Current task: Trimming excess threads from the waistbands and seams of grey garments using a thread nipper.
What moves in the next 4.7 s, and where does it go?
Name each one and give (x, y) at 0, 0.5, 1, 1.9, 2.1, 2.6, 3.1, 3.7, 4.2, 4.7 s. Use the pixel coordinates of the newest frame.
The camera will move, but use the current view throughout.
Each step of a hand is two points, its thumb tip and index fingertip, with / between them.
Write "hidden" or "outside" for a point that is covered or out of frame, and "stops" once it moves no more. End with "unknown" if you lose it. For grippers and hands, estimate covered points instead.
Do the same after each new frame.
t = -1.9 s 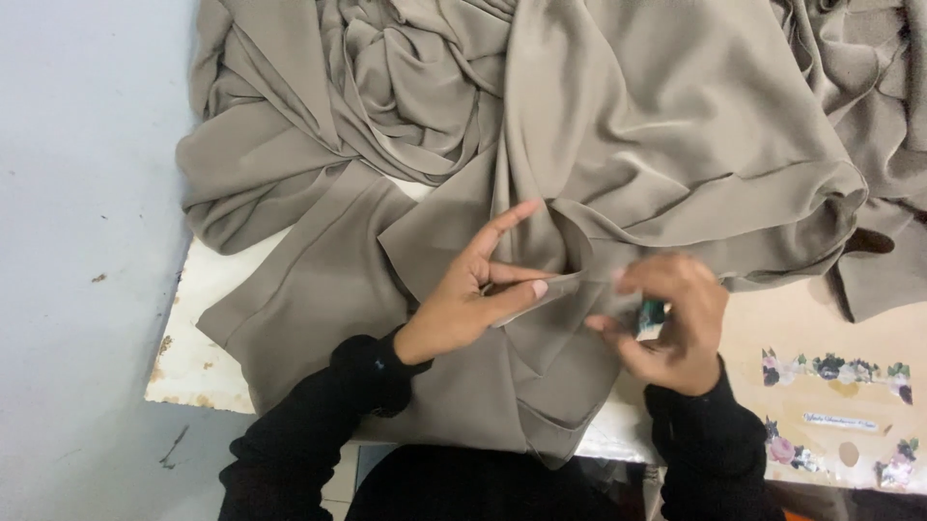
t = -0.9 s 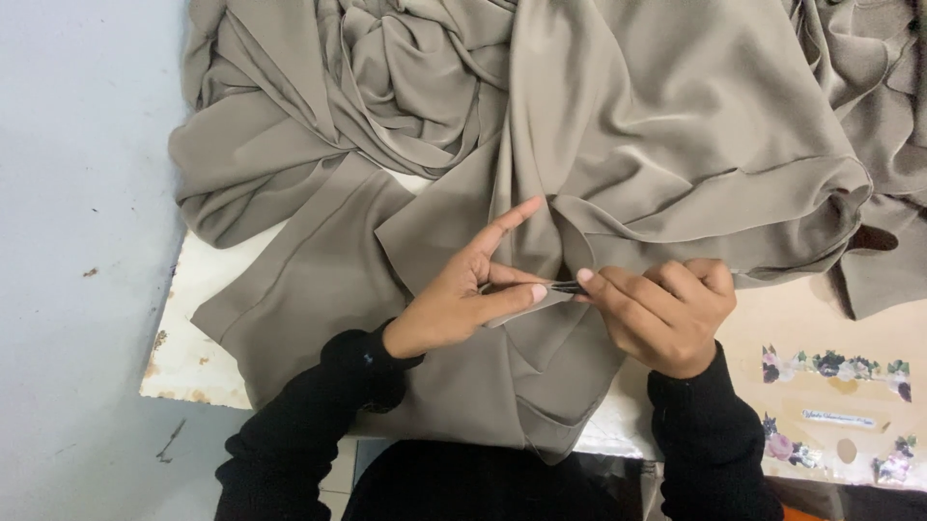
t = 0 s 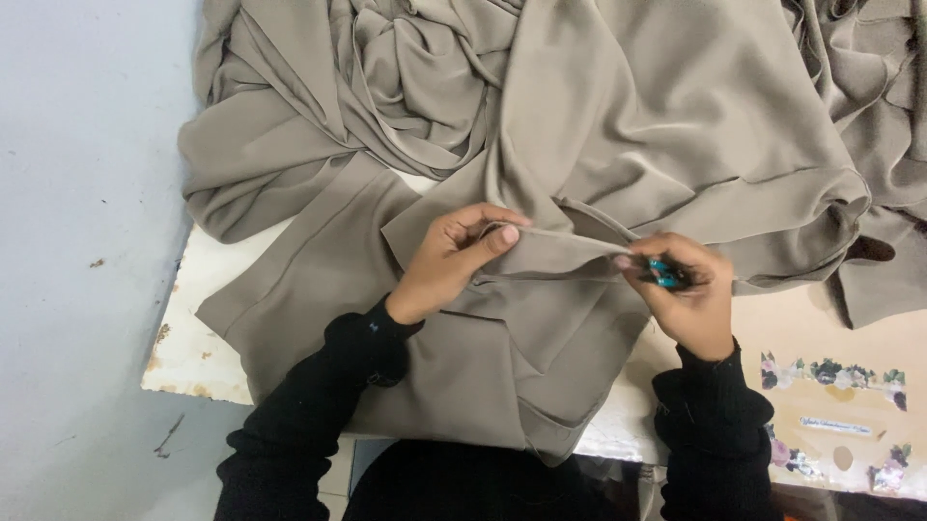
teal and black thread nipper: (665, 272) (637, 268) (600, 278) (572, 279) (571, 282) (566, 289) (558, 284) (557, 286) (557, 287) (609, 293)
grey garment with gathered elastic: (634, 174) (636, 180) (641, 179) (642, 191) (646, 189) (644, 196) (633, 201) stops
left hand: (511, 233)/(520, 219) (523, 254)/(529, 201) (519, 260)/(529, 202) (515, 268)/(527, 208) (516, 270)/(527, 209) (520, 280)/(533, 218) (518, 279)/(529, 215) (509, 275)/(526, 216) (513, 278)/(531, 215) (521, 288)/(526, 212)
right hand: (616, 262)/(621, 257) (600, 262)/(618, 242) (580, 272)/(588, 258) (588, 276)/(586, 269) (589, 278)/(588, 275) (567, 290)/(577, 276) (573, 283)/(573, 278) (565, 291)/(568, 273) (565, 289)/(568, 276) (569, 287)/(577, 277)

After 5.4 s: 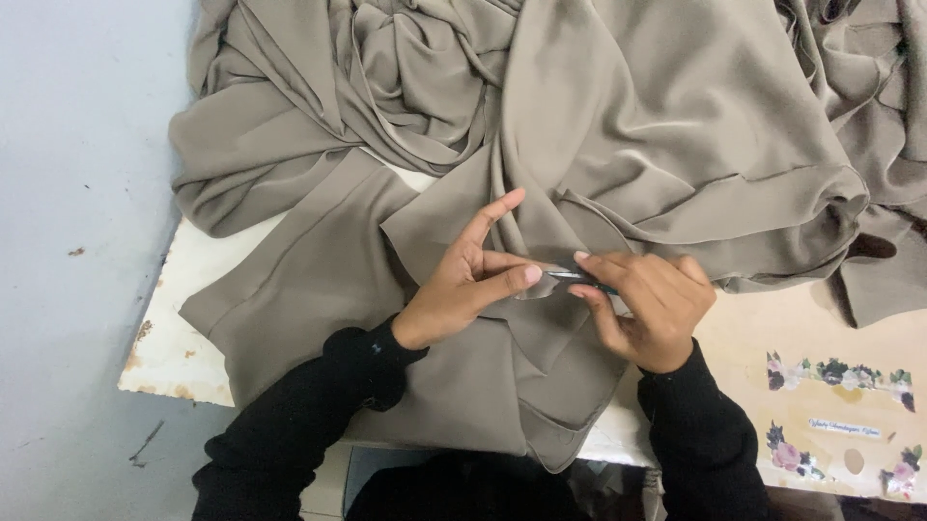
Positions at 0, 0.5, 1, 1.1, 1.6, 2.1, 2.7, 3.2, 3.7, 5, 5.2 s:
teal and black thread nipper: (577, 278) (567, 278) (565, 283) (558, 286) (589, 285) (652, 290) (703, 255) (874, 225) (754, 213) (567, 292) (620, 292)
grey garment with gathered elastic: (634, 178) (638, 176) (634, 178) (633, 179) (638, 179) (640, 176) (646, 183) (656, 182) (652, 180) (640, 168) (640, 167)
left hand: (537, 275)/(521, 191) (525, 273)/(519, 202) (526, 271)/(520, 199) (528, 273)/(521, 200) (521, 265)/(514, 200) (524, 271)/(510, 193) (490, 242)/(494, 238) (457, 211)/(460, 205) (443, 205)/(425, 197) (531, 264)/(526, 219) (526, 249)/(526, 197)
right hand: (571, 279)/(579, 262) (579, 277)/(581, 262) (580, 282)/(579, 268) (578, 283)/(575, 270) (607, 284)/(604, 266) (595, 267)/(602, 268) (661, 225)/(659, 233) (845, 199)/(830, 217) (743, 192)/(728, 205) (554, 255)/(558, 250) (584, 264)/(577, 267)

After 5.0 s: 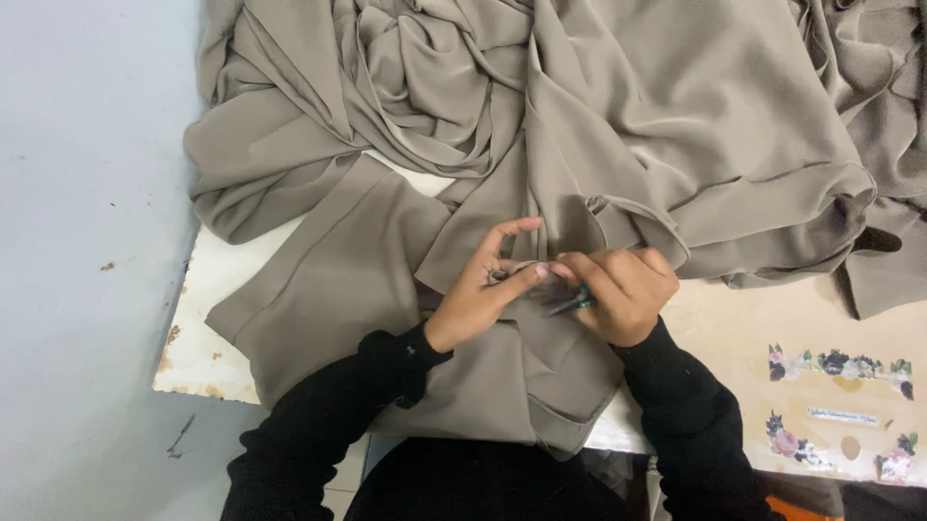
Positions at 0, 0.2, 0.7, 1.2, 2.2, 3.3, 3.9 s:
teal and black thread nipper: (574, 301) (624, 303) (585, 251) (556, 258) (559, 262) (638, 260) (604, 278)
left hand: (538, 274)/(533, 228) (533, 263)/(534, 209) (509, 242)/(512, 193) (510, 244)/(515, 198) (509, 242)/(518, 196) (498, 236)/(517, 206) (548, 280)/(550, 267)
right hand: (560, 267)/(565, 261) (589, 277)/(583, 277) (582, 257)/(593, 239) (574, 254)/(575, 247) (593, 259)/(575, 259) (603, 241)/(605, 250) (579, 256)/(583, 290)

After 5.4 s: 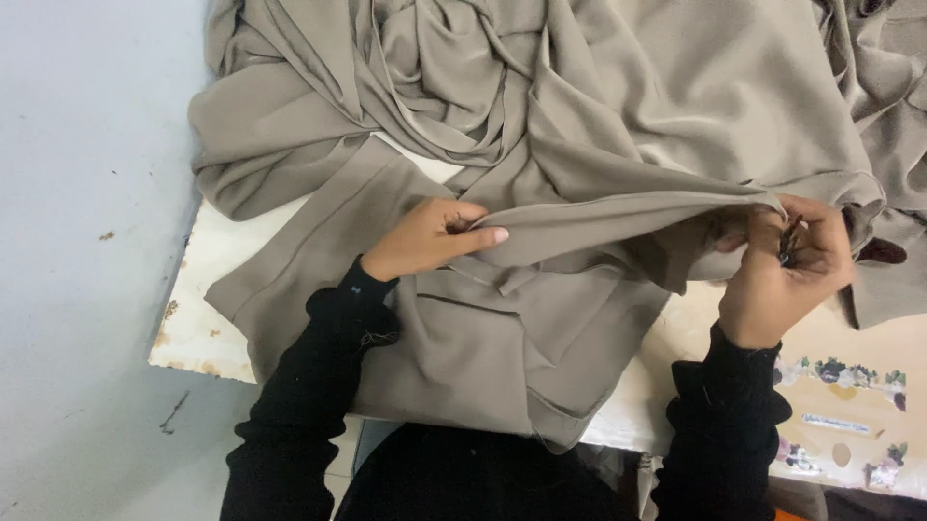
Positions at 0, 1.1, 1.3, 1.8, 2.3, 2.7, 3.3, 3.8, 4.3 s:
teal and black thread nipper: (789, 242) (784, 239) (769, 247) (690, 234) (629, 235) (583, 246) (595, 252) (575, 256) (567, 252)
left hand: (507, 236)/(454, 244) (502, 235)/(522, 218) (487, 207)/(504, 218) (505, 202)/(479, 211) (522, 217)/(484, 227) (532, 234)/(497, 237) (530, 237)/(517, 212) (526, 250)/(520, 216) (527, 249)/(528, 203)
right hand: (767, 200)/(767, 214) (773, 212)/(780, 194) (750, 208)/(758, 198) (678, 224)/(684, 219) (613, 233)/(633, 213) (577, 244)/(586, 230) (570, 256)/(590, 225) (570, 260)/(581, 243) (572, 254)/(581, 243)

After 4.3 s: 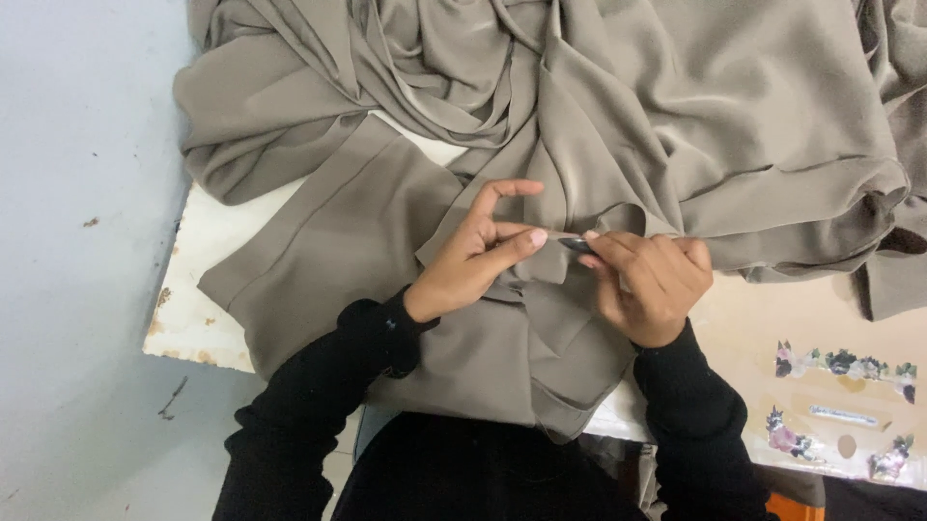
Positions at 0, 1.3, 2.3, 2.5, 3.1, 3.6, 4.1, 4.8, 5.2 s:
teal and black thread nipper: (577, 245) hidden (761, 438) (754, 379) outside (632, 514) (582, 459) (557, 509) (739, 341)
grey garment with gathered elastic: (659, 166) (542, 178) (533, 224) (505, 225) (515, 234) (527, 308) (536, 313) (521, 292) (509, 292)
left hand: (534, 242)/(536, 192) (158, 209)/(180, 188) (366, 290)/(419, 244) (317, 276)/(343, 230) (407, 204)/(480, 153) outside (485, 231)/(499, 148) (674, 85)/(605, 68) (588, 144)/(621, 94)
right hand: (582, 248)/(591, 235) (860, 361)/(829, 333) (715, 391)/(713, 395) (733, 342)/(736, 337) (675, 447)/(622, 441) (696, 294)/(730, 225) (599, 454)/(532, 451) (548, 498)/(499, 500) (668, 343)/(632, 302)

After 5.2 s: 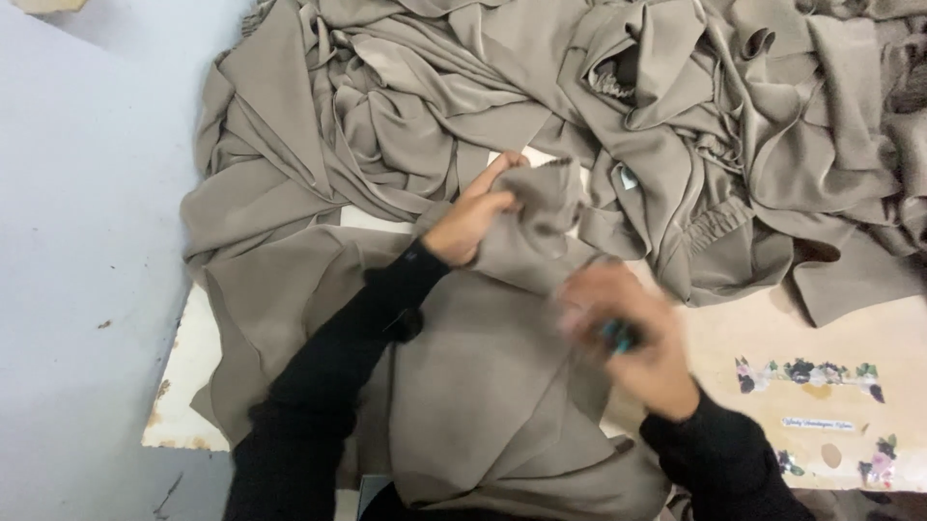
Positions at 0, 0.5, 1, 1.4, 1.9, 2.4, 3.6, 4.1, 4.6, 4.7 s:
teal and black thread nipper: (618, 336) (576, 274) (569, 278) (573, 279) (563, 298) (550, 329) (533, 319) (658, 305) (581, 278) (646, 251)
grey garment with gathered elastic: (471, 340) (481, 360) (480, 358) (477, 355) (465, 352) (462, 349) (465, 345) (470, 349) stops
left hand: (514, 206)/(532, 165) (485, 278)/(499, 253) (524, 283)/(525, 274) (525, 302)/(526, 279) (502, 317)/(485, 338) (472, 312)/(479, 329) (496, 329)/(493, 345) (497, 322)/(467, 306) (522, 315)/(505, 276) (502, 312)/(472, 276)
right hand: (566, 347)/(537, 319) (539, 283)/(532, 261) (547, 282)/(562, 260) (554, 272)/(558, 262) (535, 309)/(555, 272) (524, 343)/(523, 311) (523, 323)/(528, 313) (635, 285)/(633, 280) (550, 290)/(543, 259) (604, 255)/(606, 246)

